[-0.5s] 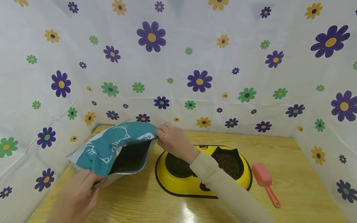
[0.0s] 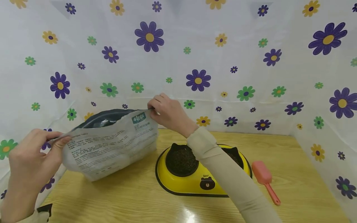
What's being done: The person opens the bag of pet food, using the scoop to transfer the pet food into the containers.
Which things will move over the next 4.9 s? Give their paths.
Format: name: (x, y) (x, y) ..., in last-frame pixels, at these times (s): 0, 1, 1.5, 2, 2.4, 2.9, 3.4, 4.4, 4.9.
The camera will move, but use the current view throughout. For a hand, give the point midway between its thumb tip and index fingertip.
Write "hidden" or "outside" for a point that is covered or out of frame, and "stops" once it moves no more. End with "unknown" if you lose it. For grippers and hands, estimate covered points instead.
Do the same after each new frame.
left hand: (68, 133) (66, 124) (74, 129) (71, 127) (79, 130) (78, 129) (90, 130) (101, 128) (106, 125)
right hand: (148, 109) (134, 104) (131, 111) (131, 109) (125, 115) (125, 114) (122, 119) (117, 121) (110, 123)

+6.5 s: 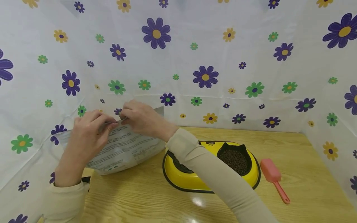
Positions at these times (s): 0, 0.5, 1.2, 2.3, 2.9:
teal and white pet food bag: (119, 144) (119, 144) (119, 144) (119, 135) (120, 130)
left hand: (114, 124) (110, 127) (108, 128) (85, 118) (86, 111)
right hand: (119, 121) (127, 120) (122, 121) (145, 106) (150, 106)

